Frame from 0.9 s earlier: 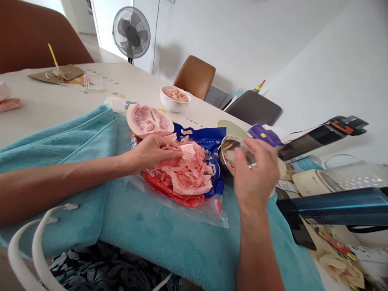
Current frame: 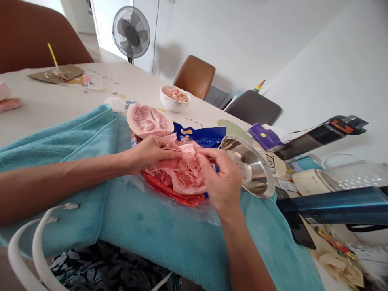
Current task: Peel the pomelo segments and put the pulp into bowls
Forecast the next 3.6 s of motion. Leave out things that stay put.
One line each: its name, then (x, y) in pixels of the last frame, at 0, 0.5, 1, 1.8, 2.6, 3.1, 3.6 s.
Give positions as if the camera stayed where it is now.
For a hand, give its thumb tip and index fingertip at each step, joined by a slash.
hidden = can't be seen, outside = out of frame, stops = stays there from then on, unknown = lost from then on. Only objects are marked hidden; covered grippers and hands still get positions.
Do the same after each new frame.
pink pomelo segment: (173, 147) (174, 147) (176, 149) (176, 155) (170, 143) (170, 145) (173, 153)
small bit of pomelo pulp: hidden hidden hidden (183, 162) (214, 165) hidden hidden
left hand: (183, 155)/(181, 159) (184, 155)/(180, 155) (184, 156)/(182, 158) (181, 162)/(179, 166) (175, 153)/(178, 155) (176, 156)/(184, 154) (177, 164)/(189, 159)
right hand: (203, 155)/(197, 154) (262, 152)/(254, 153) (190, 159)/(185, 148) (183, 160)/(180, 160) (227, 148)/(223, 146) (264, 155)/(256, 155) (195, 158)/(189, 148)

